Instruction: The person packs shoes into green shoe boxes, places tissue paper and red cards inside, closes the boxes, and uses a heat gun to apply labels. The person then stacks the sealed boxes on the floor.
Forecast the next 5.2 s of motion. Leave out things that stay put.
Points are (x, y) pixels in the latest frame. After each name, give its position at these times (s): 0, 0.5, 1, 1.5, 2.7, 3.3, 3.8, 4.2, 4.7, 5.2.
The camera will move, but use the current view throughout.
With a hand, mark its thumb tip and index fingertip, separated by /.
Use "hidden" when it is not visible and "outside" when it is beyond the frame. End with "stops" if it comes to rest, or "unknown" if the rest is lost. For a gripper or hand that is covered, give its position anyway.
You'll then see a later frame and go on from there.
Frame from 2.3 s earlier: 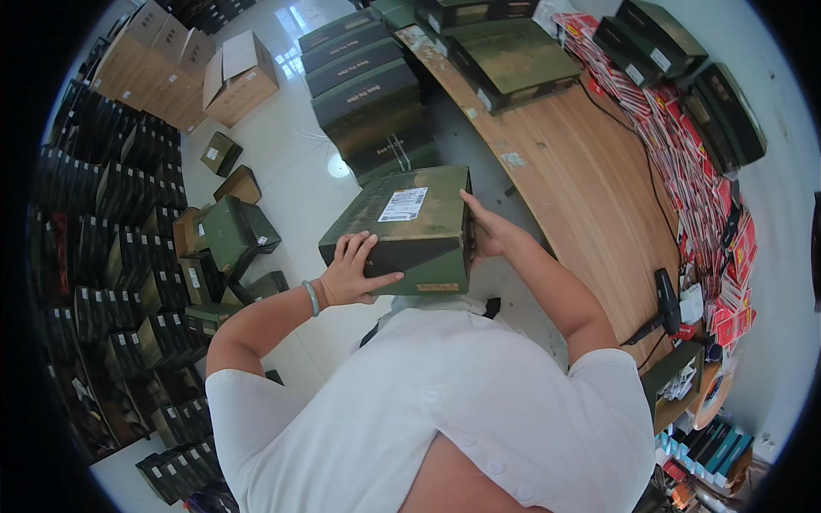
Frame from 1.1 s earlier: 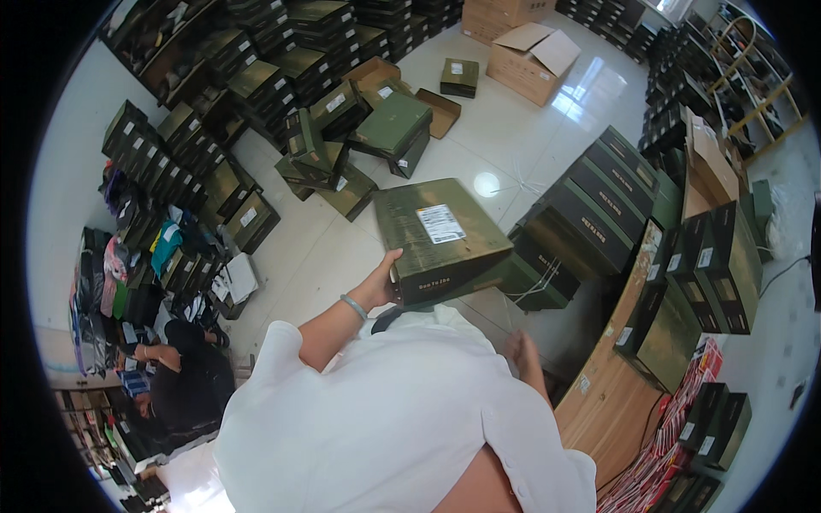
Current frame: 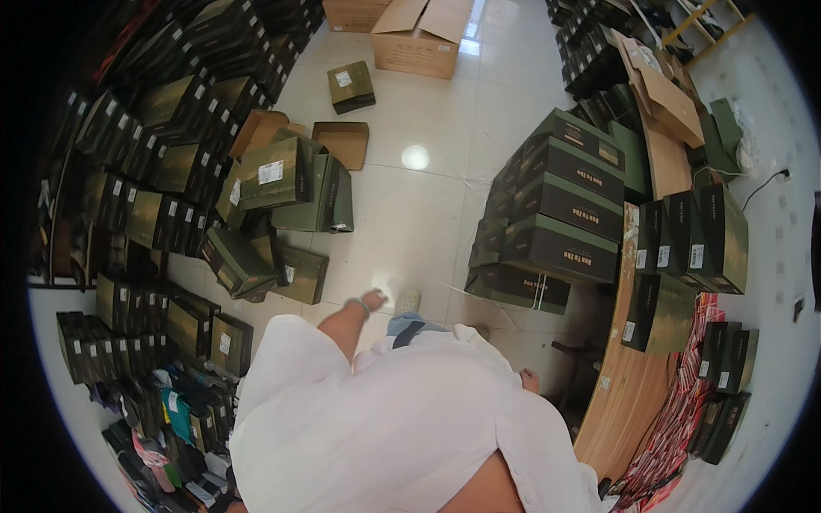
plain green shoe box: (561, 250) (561, 250) (594, 268) (651, 362) (637, 448) (638, 444) (623, 416) (614, 409) (633, 414) (638, 412)
left hand: (383, 305)/(384, 298) (469, 254)/(459, 251) (528, 259)/(511, 253) (599, 311)/(602, 272) (635, 422)/(632, 416) (632, 414)/(636, 403) (618, 366)/(610, 366) (617, 361)/(608, 363) (635, 360)/(621, 366) (611, 365)/(619, 357)
right hand: (520, 370)/(523, 369) (598, 283)/(598, 283) (649, 294)/(641, 284) (683, 420)/(687, 396) (604, 466)/(603, 482) (587, 472)/(600, 478) (578, 466)/(579, 463) (578, 454)/(576, 445) (596, 464)/(588, 455) (661, 425)/(664, 430)

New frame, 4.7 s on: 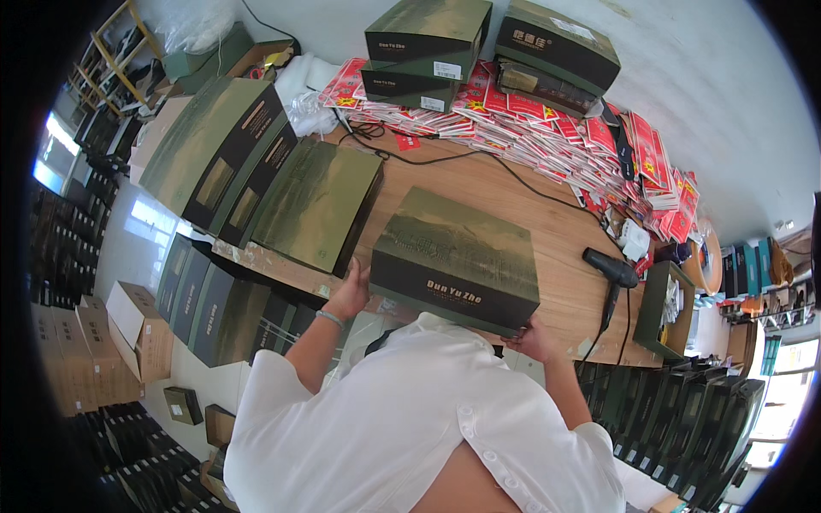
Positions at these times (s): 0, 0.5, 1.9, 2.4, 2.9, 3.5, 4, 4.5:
plain green shoe box: (455, 260) (465, 240) (468, 239) (488, 239) stops
worn green shoe box with shipping label: hidden hidden (737, 424) (736, 431) (728, 430) (575, 315) (541, 304) (529, 294)
left hand: (365, 264)/(383, 270) (381, 282)/(379, 263) (463, 295)/(457, 269) (533, 347)/(532, 320) (583, 348)/(581, 332) (513, 290)/(522, 296) (478, 359)/(483, 358) (507, 284)/(500, 253)
right hand: (527, 312)/(508, 320) (500, 198)/(519, 185) (687, 459)/(679, 455) (727, 468)/(719, 457) (706, 472)/(701, 459) (616, 367)/(605, 355) (613, 305)/(603, 300) (589, 306)/(590, 295)

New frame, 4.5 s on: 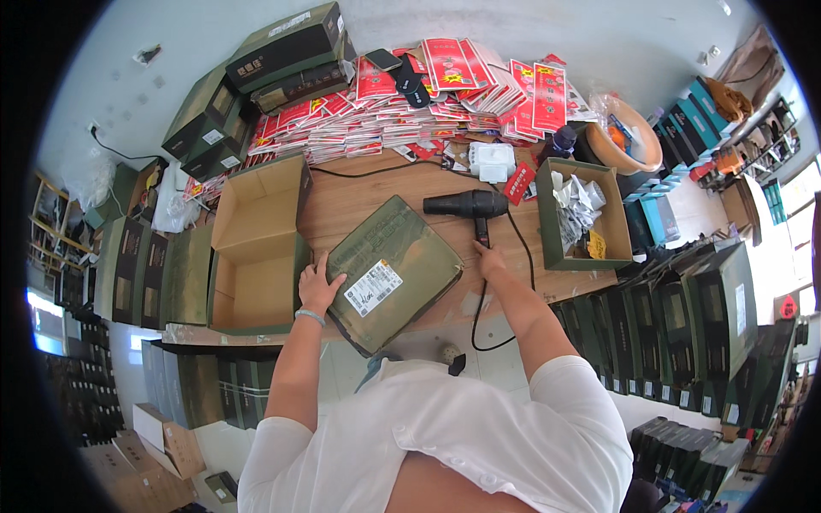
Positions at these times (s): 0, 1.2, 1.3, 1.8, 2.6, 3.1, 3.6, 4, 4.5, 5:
worn green shoe box with shipping label: (389, 274) (411, 274) (411, 274) (411, 274) (411, 274) (411, 274) (411, 274) (411, 274) (400, 275) (395, 253)
left hand: (344, 277)/(324, 253) (572, 372)/(573, 358) (584, 381)/(584, 366) outside/(602, 512) outside (579, 370)/(575, 364) (542, 474)/(545, 467) (379, 352)/(376, 339) (330, 320)/(326, 309) (335, 293)/(335, 298)
right hand: (477, 254)/(476, 242) (528, 496)/(524, 491) outside/(530, 510) outside outside (409, 491)/(402, 487) (601, 505)/(602, 501) (496, 392)/(499, 386) (430, 316)/(450, 303) (446, 280)/(456, 256)

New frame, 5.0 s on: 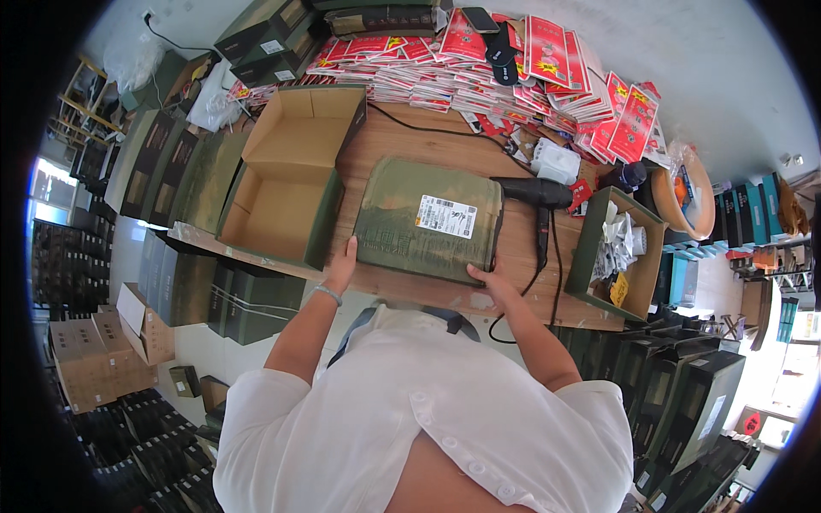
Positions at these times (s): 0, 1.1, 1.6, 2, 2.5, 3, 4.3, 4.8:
worn green shoe box with shipping label: (427, 221) (413, 224) (409, 221) (398, 211) (410, 188) stops
white patterned tissue paper: hidden hidden hidden hidden hidden hidden (268, 230) (206, 356)
black and grey sneaker: hidden hidden hidden (398, 244) (398, 244) (393, 244) (401, 227) (392, 245)
left hand: (354, 240)/(352, 243) (380, 164)/(372, 149) (331, 243)/(340, 245) (275, 205)/(308, 192) (351, 261)/(337, 238) (347, 257)/(344, 243) (193, 250)/(188, 244) (140, 422)/(144, 430)
right hand: (468, 267)/(486, 244) (414, 281)/(413, 276) (484, 263)/(477, 268) (521, 226)/(504, 217) (448, 256)/(456, 222) (425, 268)/(427, 222) (427, 253)/(439, 206) (432, 268)/(414, 221)

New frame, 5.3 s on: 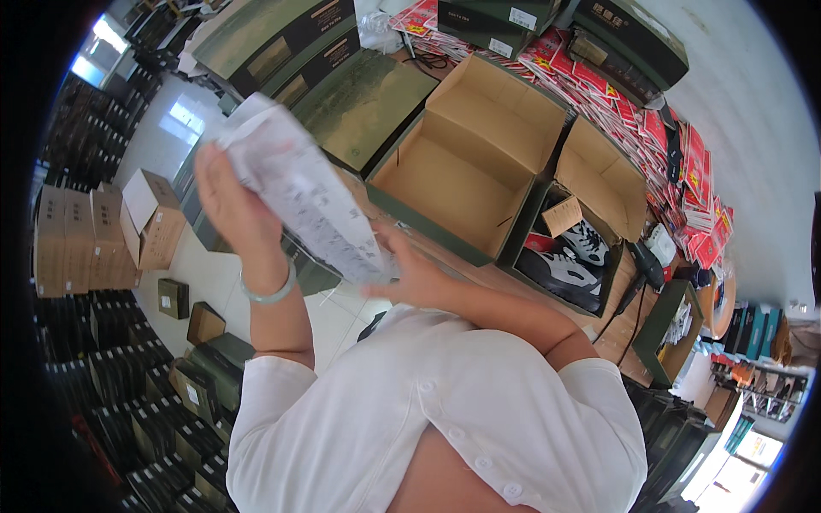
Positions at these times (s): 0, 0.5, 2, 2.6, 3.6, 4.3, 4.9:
white patterned tissue paper: (305, 190) (432, 125) (466, 147) (468, 148) (464, 148) (467, 150) (466, 156)
left hand: (204, 158)/(216, 141) (384, 14)/(407, 16) (402, 188)/(396, 165) (398, 186)/(428, 174) (401, 210)/(429, 184) (407, 207)/(431, 181) (418, 199)/(429, 155)
right hand: (371, 277)/(380, 226) (485, 137)/(470, 122) (475, 219)/(511, 202) (471, 228)/(489, 196) (467, 232)/(479, 210) (449, 223)/(473, 195) (460, 215)/(486, 191)

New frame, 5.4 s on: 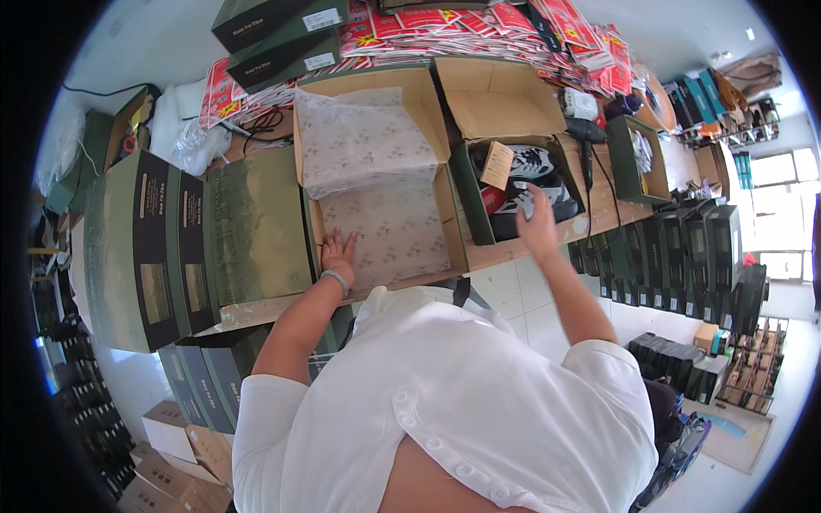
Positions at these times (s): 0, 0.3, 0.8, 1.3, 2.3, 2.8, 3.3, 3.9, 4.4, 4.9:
black and grey sneaker: (529, 212) (529, 212) (529, 211) (560, 182) (404, 258) (401, 252) (403, 254) (408, 259) stops
black and grey sneaker with tag: (522, 164) (522, 164) (522, 164) (522, 164) (522, 164) (504, 165) (507, 184) (512, 177) (384, 162) (366, 203)
left hand: (348, 287)/(351, 234) (370, 278)/(359, 242) (483, 261)/(481, 240) (471, 255)/(469, 236) (367, 270)/(362, 263) (358, 265)/(353, 260) (389, 243)/(363, 232) (395, 241)/(377, 241) (400, 238)/(384, 230) (328, 229)/(350, 226)
right hand: (517, 214)/(526, 187) (541, 213)/(548, 183) (532, 182)/(545, 191) (576, 153)/(589, 172) (410, 231)/(415, 230) (523, 185)/(521, 145) (525, 208)/(530, 170) (540, 197)/(547, 163) (436, 185)/(451, 134) (414, 217)/(411, 171)

